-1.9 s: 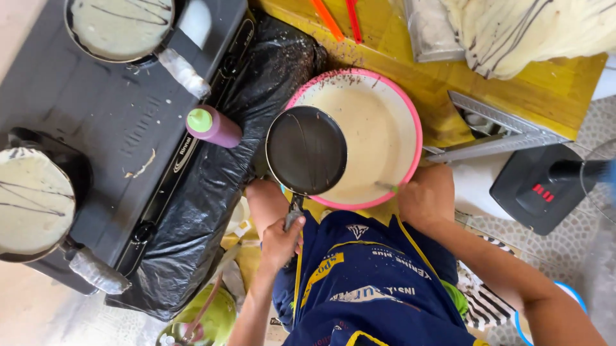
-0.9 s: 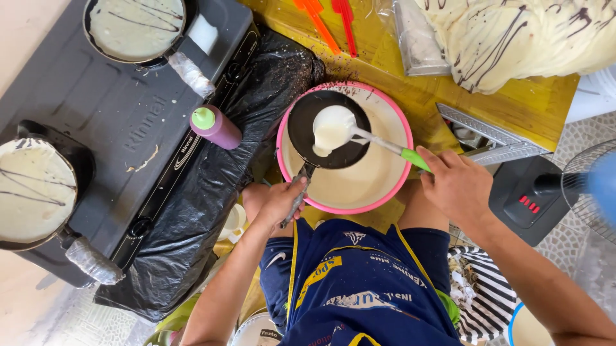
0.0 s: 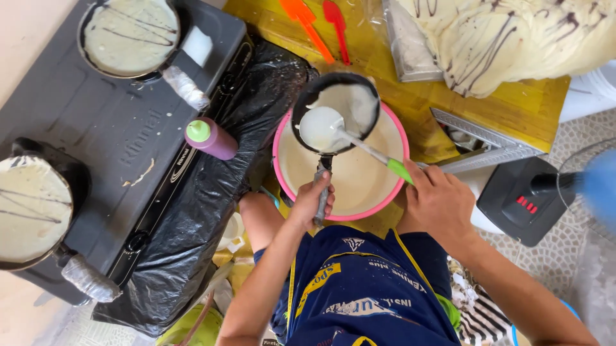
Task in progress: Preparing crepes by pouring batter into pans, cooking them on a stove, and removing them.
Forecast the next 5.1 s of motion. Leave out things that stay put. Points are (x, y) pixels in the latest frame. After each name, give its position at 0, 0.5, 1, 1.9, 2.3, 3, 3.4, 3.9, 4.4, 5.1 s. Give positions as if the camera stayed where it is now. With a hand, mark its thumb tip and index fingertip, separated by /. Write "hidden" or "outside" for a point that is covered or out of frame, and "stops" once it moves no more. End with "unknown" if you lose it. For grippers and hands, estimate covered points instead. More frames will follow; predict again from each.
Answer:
small black frying pan with wrapped handle: (336, 113) (362, 154) (356, 147) (342, 157) (335, 139) (111, 145) (44, 201) (24, 216) stops
small black frying pan with wrapped handle: (25, 211) (25, 211) (25, 211) (25, 211) (25, 211) outside (216, 84) outside outside (96, 244)
ladle with green handle: (364, 146) (392, 145) (409, 140) (375, 204) (387, 209) stops
left hand: (326, 173)/(332, 190) (340, 203)/(333, 217) (333, 207)/(331, 222) (289, 213)/(285, 219) (302, 212)/(296, 214) (139, 249)/(159, 250) (81, 256)/(102, 258) unknown
right hand: (417, 179)/(408, 163) (426, 184)/(427, 165) (442, 186)/(446, 166) (392, 216)/(386, 204) (330, 219)/(328, 199) (10, 273)/(6, 278) (317, 167)/(293, 167) (472, 71)/(494, 34) (457, 49)/(471, 3) (208, 165)/(227, 121)

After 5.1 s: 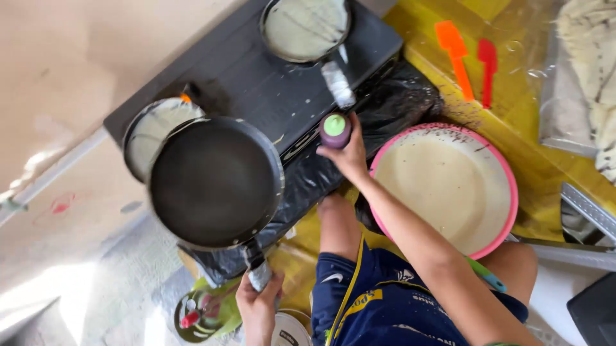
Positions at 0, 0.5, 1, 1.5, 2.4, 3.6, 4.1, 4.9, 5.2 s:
small black frying pan with wrapped handle: (216, 183) (415, 201) (475, 219) (239, 152) (416, 181) (413, 158) (454, 151) (501, 201) (511, 203)
ladle with green handle: (476, 269) (476, 269) (476, 269) (484, 255) (497, 230) (502, 166) (499, 201) (538, 209) (535, 203)
purple squeeze bottle with green cap: (335, 132) (476, 238) (540, 265) (366, 152) (326, 145) stops
left hand: (282, 273)/(274, 279) (384, 262)/(375, 273) (431, 271)/(417, 283) (297, 255)/(298, 265) (380, 233)/(360, 243) (376, 205)/(377, 224) (423, 214)/(422, 230) (439, 252)/(427, 261) (443, 254)/(432, 264)
right hand: (320, 152)/(351, 119) (456, 247)/(457, 210) (517, 275)/(525, 244) (356, 174)/(373, 136) (518, 246)/(516, 251) (540, 218)/(539, 195) (542, 251)/(543, 232) (563, 266)/(578, 246) (557, 259)/(573, 240)

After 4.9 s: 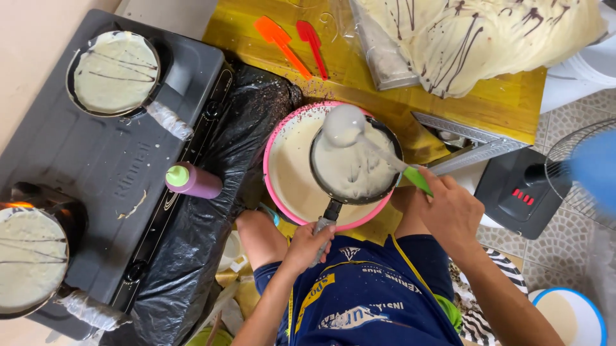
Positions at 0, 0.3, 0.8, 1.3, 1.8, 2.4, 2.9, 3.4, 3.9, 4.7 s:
small black frying pan with wrapped handle: (356, 161) (363, 159) (313, 162) (327, 169) (305, 153) (170, 80) (116, 75) (122, 79) stops
small black frying pan with wrapped handle: (115, 73) (115, 73) (115, 73) (115, 73) (115, 73) outside (378, 56) outside outside (169, 216)
ladle with green handle: (383, 155) (378, 151) (398, 173) (370, 208) (375, 210) (382, 213) stops
purple squeeze bottle with green cap: (195, 181) (195, 181) (195, 181) (195, 181) (195, 181) (195, 181) (195, 181) (195, 181) (195, 181) (232, 174)
left hand: (335, 226)/(331, 238) (338, 227)/(336, 239) (296, 226)/(278, 232) (292, 224)/(278, 231) (294, 222)/(281, 226) (222, 141)/(230, 149) (160, 118)/(178, 123) (251, 186)/(285, 187) (327, 168)/(311, 151) (212, 290)/(221, 299)
right hand: (422, 190)/(424, 169) (414, 187)/(417, 167) (423, 198)/(425, 184) (390, 215)/(392, 222) (314, 179)/(308, 167) (213, 66)/(205, 73) (428, 128)/(404, 123) (458, 73)/(468, 43) (386, 98)/(373, 103) (224, 182)/(238, 145)

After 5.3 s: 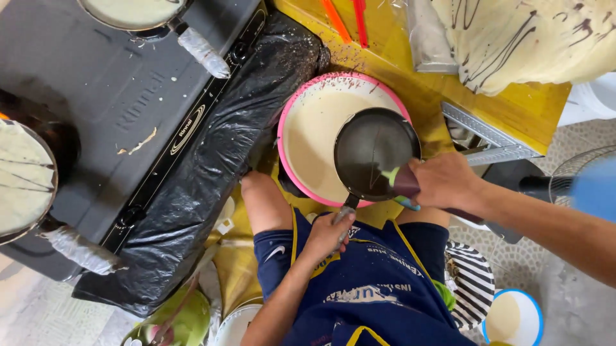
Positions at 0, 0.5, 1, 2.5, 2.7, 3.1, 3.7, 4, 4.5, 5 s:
small black frying pan with wrapped handle: (376, 154) (292, 129) (217, 153) (328, 139) (304, 146) (329, 140) (333, 113) (315, 110) (333, 83) (374, 141)
ladle with green handle: (404, 202) (404, 202) hidden (389, 190) (385, 178) (436, 155) (402, 127) (401, 100) (397, 129) (407, 137)
purple squeeze bottle with green cap: (428, 189) (390, 116) hidden (223, 114) stops
left hand: (352, 215)/(350, 230) (293, 214)/(295, 227) (247, 256)/(255, 266) (320, 212)/(314, 227) (297, 218)/(291, 231) (302, 201)/(282, 205) (313, 163)/(309, 182) (301, 170)/(309, 185) (332, 155)/(335, 167) (350, 183)/(339, 193)
right hand: (412, 195)/(418, 162) (365, 114)/(387, 87) (254, 102)/(247, 90) (391, 195)/(407, 178) (399, 185)/(400, 187) (478, 168)/(466, 154) (446, 159)/(441, 138) (444, 144)/(437, 123) (449, 167)/(438, 148) (436, 177)/(439, 155)

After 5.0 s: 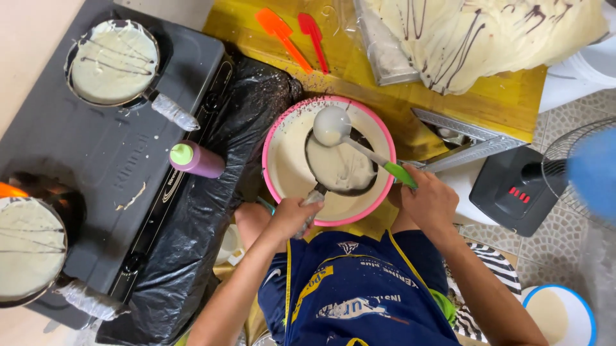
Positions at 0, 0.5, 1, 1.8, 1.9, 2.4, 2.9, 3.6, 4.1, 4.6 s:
small black frying pan with wrapped handle: (25, 250) (25, 250) (25, 250) (25, 250) (25, 250) (25, 250) (18, 247) (199, 105) outside outside
small black frying pan with wrapped handle: (342, 161) (341, 146) (342, 146) (329, 161) (332, 164) (312, 153) (280, 147) (22, 239) (33, 241) (33, 241)
ladle with green handle: (368, 153) (392, 140) (390, 141) (368, 198) (369, 203) (377, 211) stops
left hand: (322, 204)/(314, 215) (321, 213)/(317, 223) (322, 213)/(320, 224) (278, 219)/(276, 209) (275, 218)/(276, 209) (310, 215)/(303, 221) (253, 234)/(258, 233) (88, 276)/(109, 273) unknown
right hand: (405, 186)/(406, 165) (432, 183)/(433, 163) (430, 181)/(432, 160) (393, 214)/(386, 200) (391, 218)/(383, 203) (367, 228)/(365, 202) (51, 301)/(69, 301) (291, 177)/(291, 186) (450, 93)/(470, 62) (450, 72)/(467, 33)

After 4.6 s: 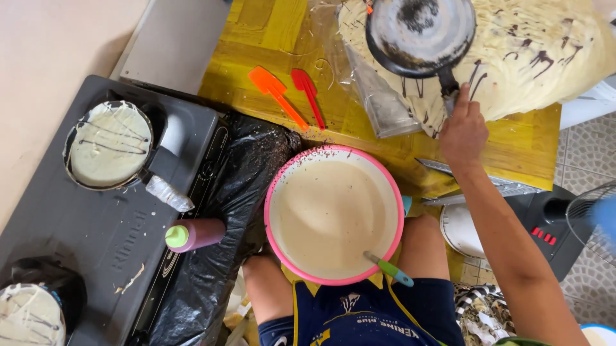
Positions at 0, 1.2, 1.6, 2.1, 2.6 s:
small black frying pan with wrapped handle: (420, 29) (192, 273) (345, 247) (296, 228) (69, 307)
purple squeeze bottle with green cap: (196, 235) (266, 242) (392, 252) (380, 231) (192, 246)
right hand: (448, 121)/(463, 86) (254, 257)/(266, 215) (385, 273)/(386, 236) (352, 233)/(372, 199) (200, 262)/(196, 223)

